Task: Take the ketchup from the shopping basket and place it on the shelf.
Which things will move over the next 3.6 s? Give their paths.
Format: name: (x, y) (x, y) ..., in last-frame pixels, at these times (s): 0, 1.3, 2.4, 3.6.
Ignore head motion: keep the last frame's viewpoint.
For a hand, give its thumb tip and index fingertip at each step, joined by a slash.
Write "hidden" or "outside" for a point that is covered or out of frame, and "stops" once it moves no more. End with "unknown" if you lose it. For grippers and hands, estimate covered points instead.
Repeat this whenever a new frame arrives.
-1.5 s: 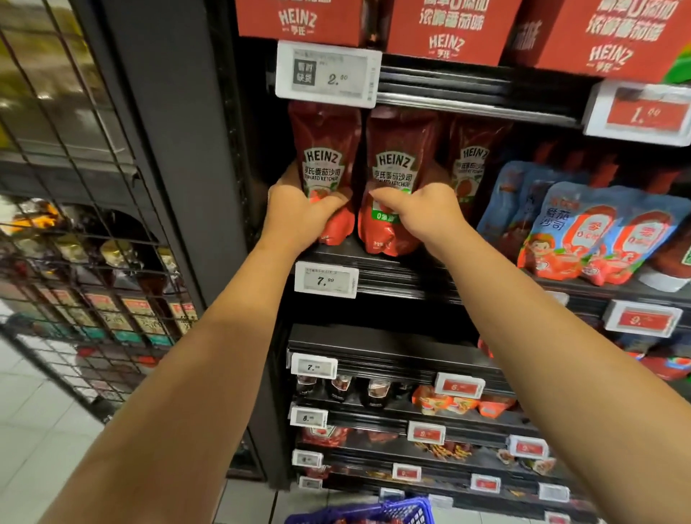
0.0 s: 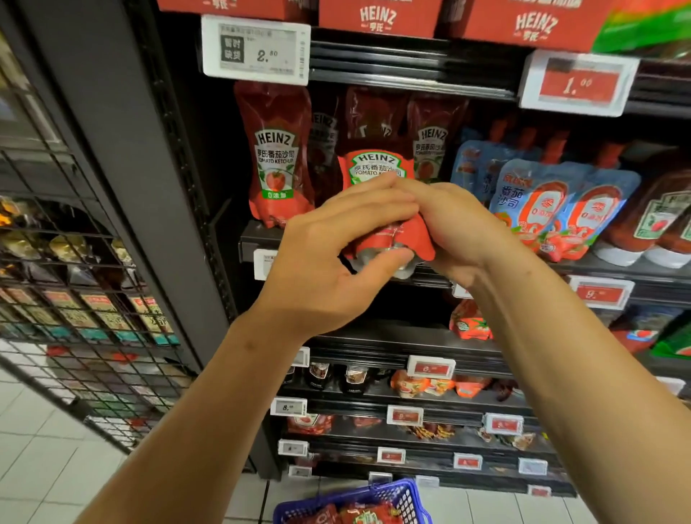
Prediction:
red Heinz ketchup pouch: (378, 178) (367, 158) (321, 149) hidden
left hand: (395, 248)/(401, 207) (314, 203)/(259, 171) (297, 202)/(259, 172) (292, 417)/(291, 416)
right hand: (376, 185)/(374, 212) (371, 178)/(379, 192) (324, 205)/(358, 215) (418, 445)/(425, 437)

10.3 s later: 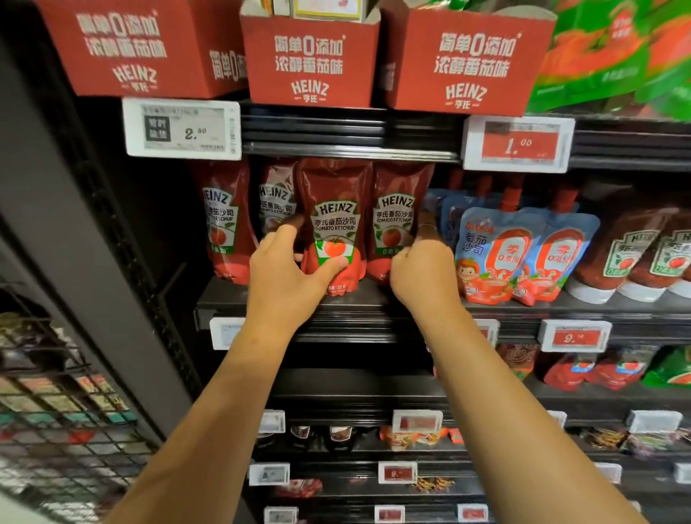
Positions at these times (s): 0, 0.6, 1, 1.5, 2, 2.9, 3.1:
red Heinz ketchup pouch: (395, 219) (390, 213) (411, 214) (399, 214) (401, 214) (395, 216) (395, 216)
left hand: (345, 258)/(310, 237) (339, 255)/(304, 248) (336, 253)/(305, 254) (342, 254)/(310, 251) (292, 270)/(219, 243) (250, 300)/(248, 283) (223, 336)/(225, 325)
right hand: (411, 253)/(414, 245) (370, 247)/(400, 249) (413, 253)/(432, 244) (388, 251)/(406, 251) (326, 265)/(403, 242) (372, 311)/(380, 302) (397, 376)/(399, 369)

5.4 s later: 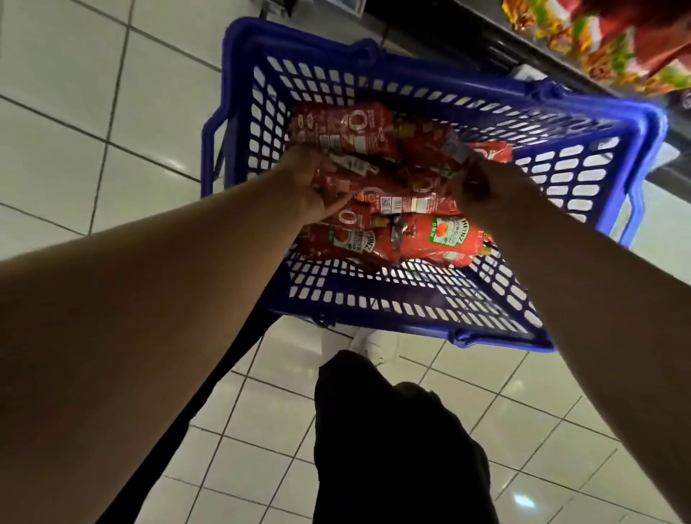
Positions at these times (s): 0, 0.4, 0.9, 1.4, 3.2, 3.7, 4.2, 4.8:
red Heinz ketchup pouch: (362, 178) (348, 203) hidden hidden hidden hidden hidden hidden
red Heinz ketchup pouch: (453, 160) outside hidden hidden hidden hidden hidden hidden
left hand: (344, 165)/(330, 164) (304, 183)/(338, 173) unknown
right hand: (471, 161)/(472, 154) (651, 248)/(648, 241) unknown

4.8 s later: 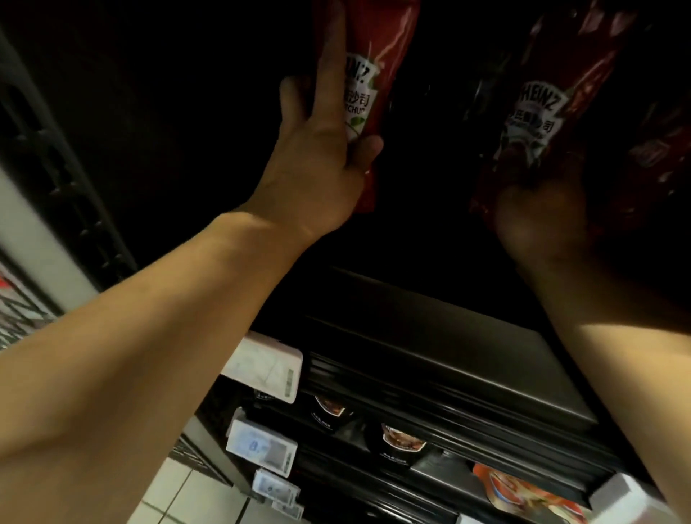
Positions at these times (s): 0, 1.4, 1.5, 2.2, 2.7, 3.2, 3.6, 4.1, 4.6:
red Heinz ketchup pouch: (365, 92) (384, 67) (393, 67) (377, 63) (372, 63) (371, 64) (371, 64) hidden hidden
red Heinz ketchup pouch: (540, 119) (432, 77) (432, 78) (421, 73) (418, 73) (423, 77) (423, 77) hidden hidden
left hand: (373, 139)/(324, 21) (388, 125)/(371, 49) (387, 132)/(378, 61) (397, 141)/(400, 106) (389, 146)/(387, 115) (383, 151)/(369, 90) (350, 135)/(349, 119) (352, 158)/(358, 151) (241, 397)/(251, 365)
right hand: (514, 146)/(551, 129) (432, 111)/(461, 95) (432, 123)/(471, 103) (418, 154)/(415, 115) (419, 161)/(412, 117) (445, 167)/(440, 149) (505, 161)/(521, 148) (642, 310)/(652, 300) outside

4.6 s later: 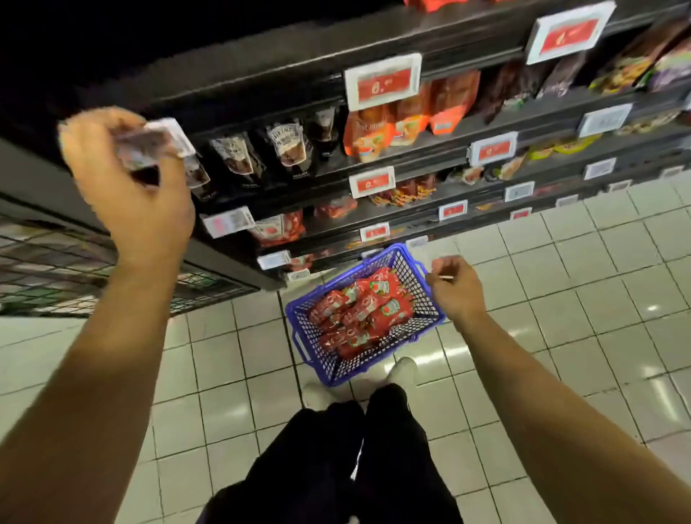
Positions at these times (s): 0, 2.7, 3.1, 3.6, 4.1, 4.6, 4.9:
red Heinz ketchup pouch: hidden (380, 295) (390, 269) (303, 266) (117, 190) (122, 129) (112, 54)
red Heinz ketchup pouch: hidden (437, 314) (481, 279) (387, 254) (208, 155) (218, 89) (253, 30)
left hand: (162, 158)/(141, 124) (387, 308)/(389, 306) (402, 266)/(408, 268) (327, 290)/(328, 258) (121, 202)/(150, 172) (131, 118)/(149, 110) (112, 12)/(136, 33)
right hand: (428, 276)/(433, 273) (432, 306)/(410, 300) (474, 286)/(450, 273) (365, 275)/(358, 247) (178, 190)/(191, 155) (239, 15)/(184, 67) outside/(208, 1)

